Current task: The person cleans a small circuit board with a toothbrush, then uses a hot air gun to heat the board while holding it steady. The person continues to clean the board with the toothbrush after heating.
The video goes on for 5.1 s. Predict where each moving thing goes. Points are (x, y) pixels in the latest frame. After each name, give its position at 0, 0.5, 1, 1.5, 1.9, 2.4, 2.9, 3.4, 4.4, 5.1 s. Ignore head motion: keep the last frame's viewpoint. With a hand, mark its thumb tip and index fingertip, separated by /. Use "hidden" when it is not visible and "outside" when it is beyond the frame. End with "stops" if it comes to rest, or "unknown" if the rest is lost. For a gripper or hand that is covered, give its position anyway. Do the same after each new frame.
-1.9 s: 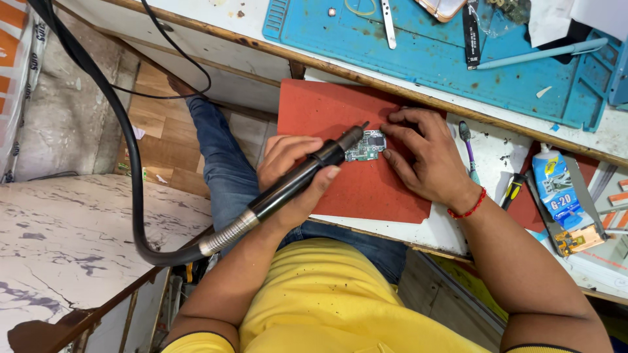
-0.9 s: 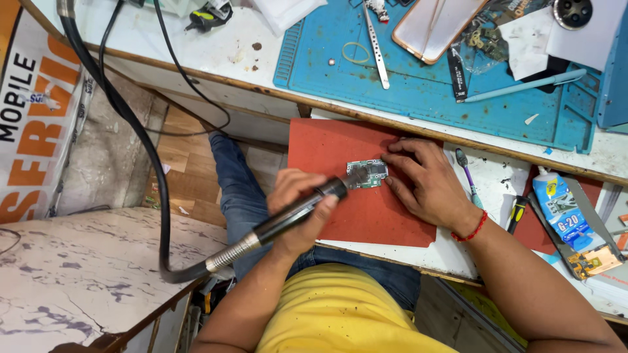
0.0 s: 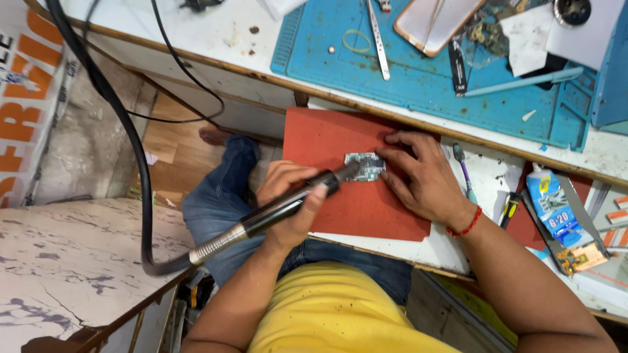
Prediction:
black hot air gun with hose: (283, 208) (287, 217) (281, 219) (270, 212) (278, 215) (272, 204) (281, 213) (279, 214) (288, 202) (291, 200)
left hand: (325, 189)/(314, 174) (325, 195)/(314, 180) (321, 192)/(311, 180) (315, 189)/(306, 176) (322, 193)/(314, 181) (315, 186)/(306, 174) (321, 191)/(310, 178) (325, 194)/(315, 179) (337, 190)/(320, 171) (338, 188)/(324, 171)

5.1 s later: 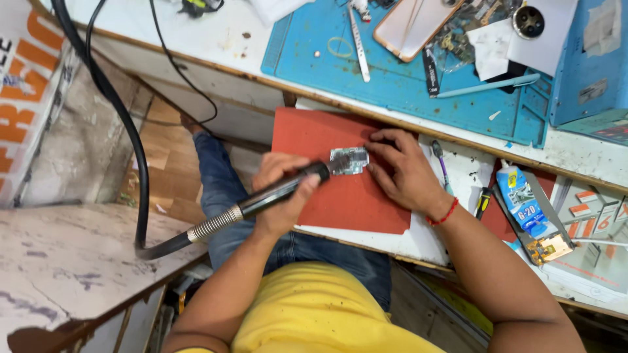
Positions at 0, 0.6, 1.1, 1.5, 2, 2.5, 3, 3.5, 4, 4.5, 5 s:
black hot air gun with hose: (278, 192) (284, 201) (276, 200) (283, 204) (277, 202) (271, 196) (271, 192) (271, 195) (274, 203) (284, 200) (279, 200)

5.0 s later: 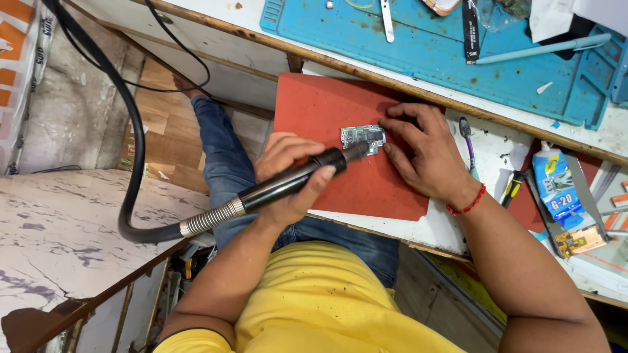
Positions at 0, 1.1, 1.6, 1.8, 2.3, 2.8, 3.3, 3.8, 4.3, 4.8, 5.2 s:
black hot air gun with hose: (283, 184) (273, 182) (277, 187) (271, 182) (264, 187) (263, 180) (255, 182) (260, 186) (260, 189) (275, 182) (276, 188)
left hand: (331, 167)/(316, 145) (322, 163)/(310, 145) (325, 168)/(312, 149) (319, 162)/(306, 146) (308, 163)/(298, 149) (316, 162)/(308, 146) (304, 155)/(296, 146) (306, 160)/(297, 152) (308, 166)/(298, 154) (327, 170)/(314, 152) (331, 172)/(317, 152)

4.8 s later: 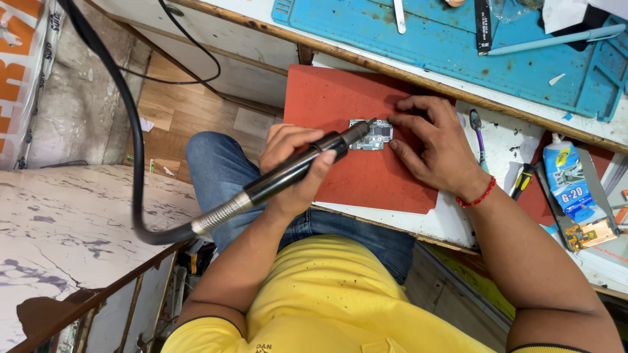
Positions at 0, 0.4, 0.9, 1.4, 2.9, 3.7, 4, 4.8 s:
left hand: (339, 162)/(325, 144) (343, 163)/(329, 144) (338, 158)/(323, 140) (335, 160)/(322, 146) (339, 163)/(325, 145) (328, 164)/(321, 152) (327, 157)/(319, 144) (327, 158)/(318, 146)
right hand: (396, 143)/(394, 119) (394, 146)/(392, 122) (394, 146)/(393, 122) (392, 147)/(388, 121) (395, 151)/(389, 126) stops

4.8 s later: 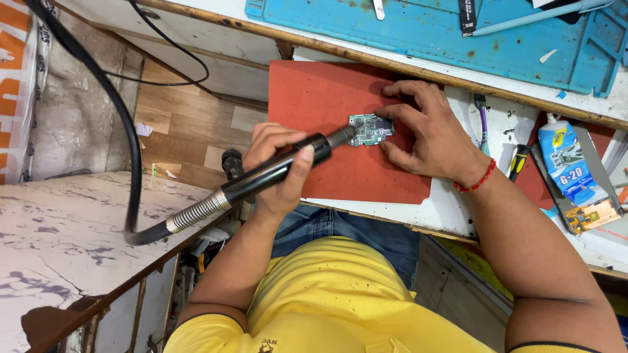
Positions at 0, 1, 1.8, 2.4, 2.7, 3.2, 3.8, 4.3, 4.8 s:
black hot air gun with hose: (267, 175) (268, 156) (269, 167) (268, 179) (277, 187) (284, 193) (267, 172) (289, 186) (291, 188)
left hand: (313, 153)/(305, 142) (319, 145)/(310, 131) (324, 157)/(311, 137) (319, 165)/(303, 144) (328, 167)/(314, 147) (328, 170)/(316, 149) (320, 154)/(305, 137) (335, 171)/(321, 148) (339, 173)/(326, 148)

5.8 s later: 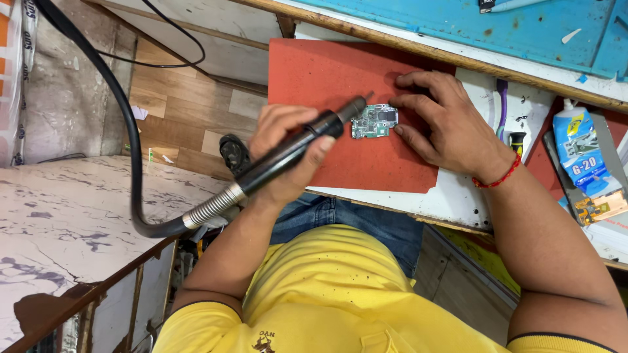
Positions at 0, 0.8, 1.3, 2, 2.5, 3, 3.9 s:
black hot air gun with hose: (280, 159) (271, 176) (286, 181) (283, 173) (297, 168) (288, 163) (282, 158)
left hand: (342, 154)/(327, 126) (317, 156)/(309, 144) (333, 162)/(320, 142) (338, 163)/(325, 141) (353, 162)/(334, 131) (346, 157)/(330, 128) (341, 153)/(325, 128)

